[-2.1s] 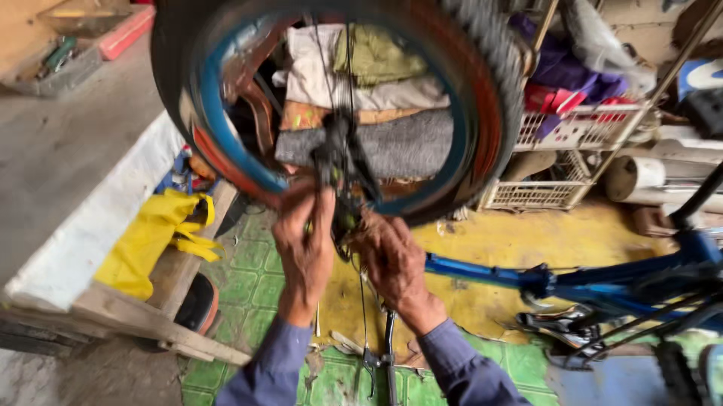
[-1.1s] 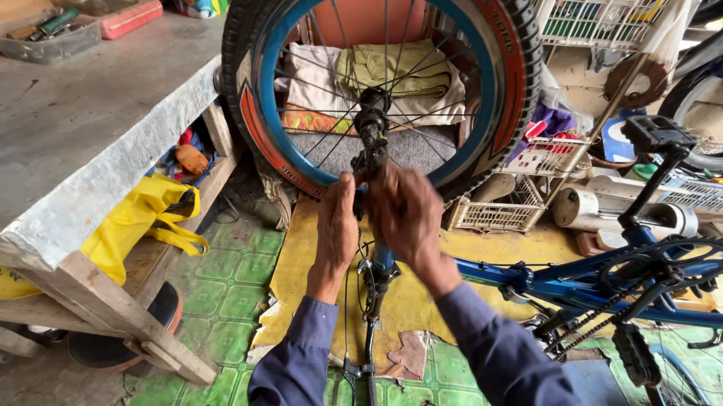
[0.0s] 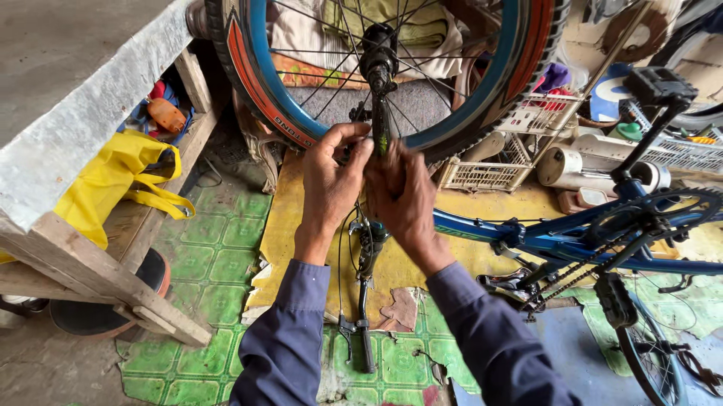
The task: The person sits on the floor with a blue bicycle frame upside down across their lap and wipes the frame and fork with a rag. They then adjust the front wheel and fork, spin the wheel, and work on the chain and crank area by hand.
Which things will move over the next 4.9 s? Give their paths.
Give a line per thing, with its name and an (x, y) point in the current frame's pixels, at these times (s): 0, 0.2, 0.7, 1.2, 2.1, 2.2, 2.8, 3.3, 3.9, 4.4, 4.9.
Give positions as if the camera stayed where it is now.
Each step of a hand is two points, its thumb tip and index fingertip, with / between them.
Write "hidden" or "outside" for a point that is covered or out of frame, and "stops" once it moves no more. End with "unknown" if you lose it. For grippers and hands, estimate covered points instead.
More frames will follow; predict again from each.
brown rag: (390, 169) (388, 203) (396, 127) (383, 142) (380, 133) (380, 150) (383, 155) (343, 204) (378, 168) (385, 200) (380, 213)
blue folding bicycle: (506, 233) (508, 236) (516, 237) (508, 234) (505, 234) (499, 234) (501, 235) (504, 238) (503, 240) (511, 242) (522, 247)
left hand: (368, 138)/(369, 127) (362, 141)/(363, 128) (355, 131)/(361, 116) (340, 120)/(361, 112) (350, 122)/(375, 119) (344, 125)/(365, 117) (336, 130)/(346, 123) (340, 146)/(347, 142) (335, 152)/(336, 161) (338, 151)/(340, 151) (365, 163)/(345, 159)
right hand: (371, 171)/(394, 153) (377, 191)/(396, 185) (380, 125)/(387, 116) (376, 147)/(378, 117) (370, 147)/(361, 111) (364, 163)/(359, 141) (367, 177)/(364, 159) (345, 195)/(346, 168) (380, 178)/(393, 148) (382, 198)/(398, 174) (381, 225)/(386, 201)

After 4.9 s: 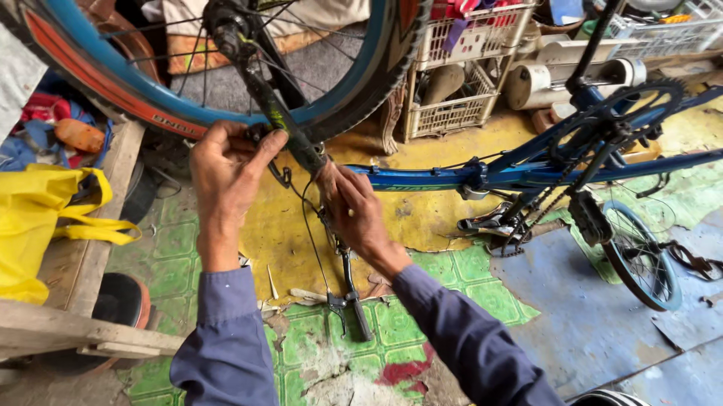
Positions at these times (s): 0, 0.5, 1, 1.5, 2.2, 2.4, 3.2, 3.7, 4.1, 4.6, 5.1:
brown rag: (328, 180) (350, 175) (366, 183) (383, 180) (400, 178) (428, 183) (324, 170) (317, 163) (334, 165) (325, 173) (327, 148)
left hand: (281, 134)/(262, 134) (277, 139)/(256, 139) (277, 143)/(257, 142) (275, 141)/(256, 142) (274, 140)/(256, 140) (273, 140)/(257, 138) (272, 140)/(253, 141) (272, 138)/(252, 143) (275, 136)/(255, 142) (276, 137)/(257, 136) (290, 152)/(258, 133)
right hand: (333, 193)/(331, 167) (348, 183)/(339, 165) (371, 200)/(367, 183) (380, 189)/(381, 179) (397, 189)/(396, 180) (431, 192)/(430, 181) (338, 177)/(333, 170) (300, 182)/(319, 161) (346, 161)/(347, 153) (319, 177)/(317, 159) (329, 136)/(324, 145)

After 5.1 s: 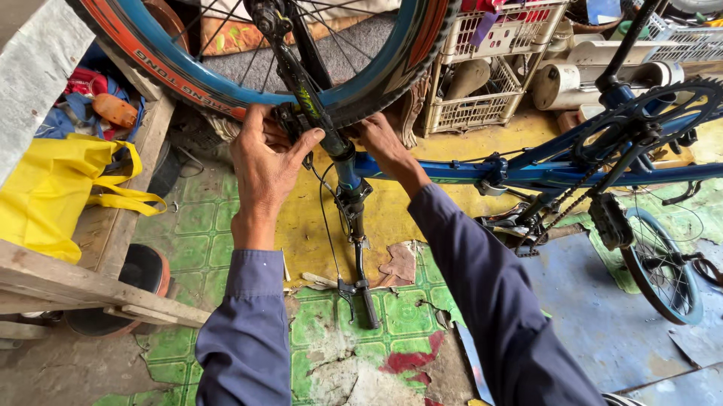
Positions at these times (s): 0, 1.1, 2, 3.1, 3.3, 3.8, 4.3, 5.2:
brown rag: (352, 132) (369, 167) (396, 205) (369, 164) (369, 155) (383, 151) (436, 161) (455, 187)
left hand: (319, 131)/(290, 110) (313, 167)/(301, 163) (320, 216)/(314, 210) (359, 195)/(354, 156) (365, 194)/(361, 160) (382, 176)/(377, 148) (392, 173)/(393, 151) (398, 173)/(400, 160)
right hand: (355, 119)/(350, 129) (386, 185)/(369, 162) (393, 207)/(390, 197) (367, 176)/(362, 154) (361, 175)/(363, 157) (374, 161)/(379, 142) (438, 167)/(441, 157) (457, 210)/(468, 180)

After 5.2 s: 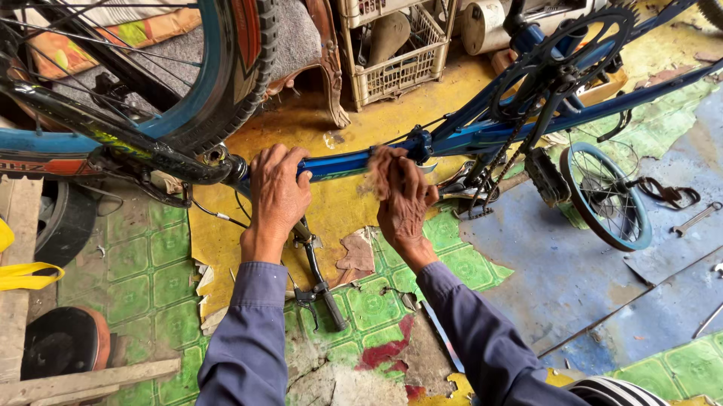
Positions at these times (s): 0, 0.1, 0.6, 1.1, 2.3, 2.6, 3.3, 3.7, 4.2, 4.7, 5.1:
brown rag: (382, 169) (392, 166) (329, 204) (387, 178) (456, 160) (434, 146) (486, 137) (469, 134) (454, 127) (446, 121) (432, 132)
right hand: (390, 194)/(392, 160) (393, 189)/(404, 160) (338, 210)/(330, 202) (375, 181)/(374, 177) (446, 171)/(446, 161) (430, 160)/(432, 144) (479, 143)/(480, 134) (462, 140)/(464, 139) (457, 132)/(456, 125) (459, 124)/(455, 106) (442, 129)/(440, 132)

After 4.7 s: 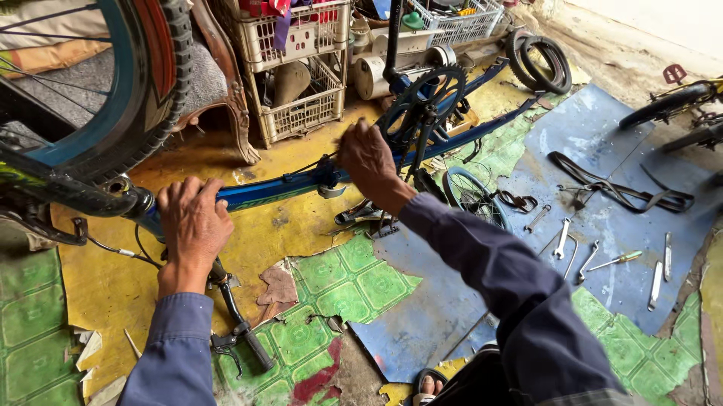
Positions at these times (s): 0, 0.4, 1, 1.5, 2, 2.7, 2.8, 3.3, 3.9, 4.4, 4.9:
brown rag: (342, 152) (332, 162) (413, 96) (432, 103) (427, 107) (430, 109) (434, 97) (402, 137) (475, 121) (438, 121) (458, 111)
left hand: (223, 202)/(218, 187) (222, 203)/(218, 185) (220, 205)/(219, 185) (220, 207)/(218, 190) (221, 205)/(218, 186) (221, 204)/(217, 186) (221, 204)/(218, 185) (367, 194)/(346, 188) (402, 201)/(395, 197) (403, 207)/(392, 200) (401, 215)/(389, 206)
right hand: (353, 155)/(348, 140) (339, 159)/(338, 162) (409, 107)/(410, 105) (425, 111)/(429, 121) (428, 115)/(432, 120) (433, 107)/(434, 95) (419, 119)/(424, 97) (404, 140)/(408, 124) (488, 124)/(487, 119) (444, 124)/(445, 122) (463, 118)/(472, 103)

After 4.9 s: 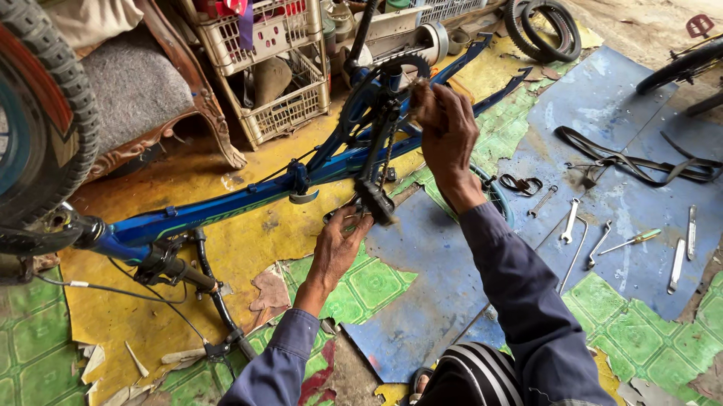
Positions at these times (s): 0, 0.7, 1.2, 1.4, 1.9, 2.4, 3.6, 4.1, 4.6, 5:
brown rag: (421, 101) (417, 91) (376, 107) (389, 160) (359, 162) stops
left hand: (370, 218)/(362, 207) (370, 199)/(338, 187) (374, 200)/(340, 190) (373, 201)/(339, 189) (370, 199)/(336, 183) (371, 200)/(336, 184) (369, 199)/(334, 183) (372, 200)/(336, 183) (354, 195)/(323, 188) (310, 187)/(293, 156)
right hand: (428, 109)/(434, 92) (425, 92)/(434, 81) (386, 112)/(382, 106) (392, 152)/(387, 159) (352, 165)/(353, 172) stops

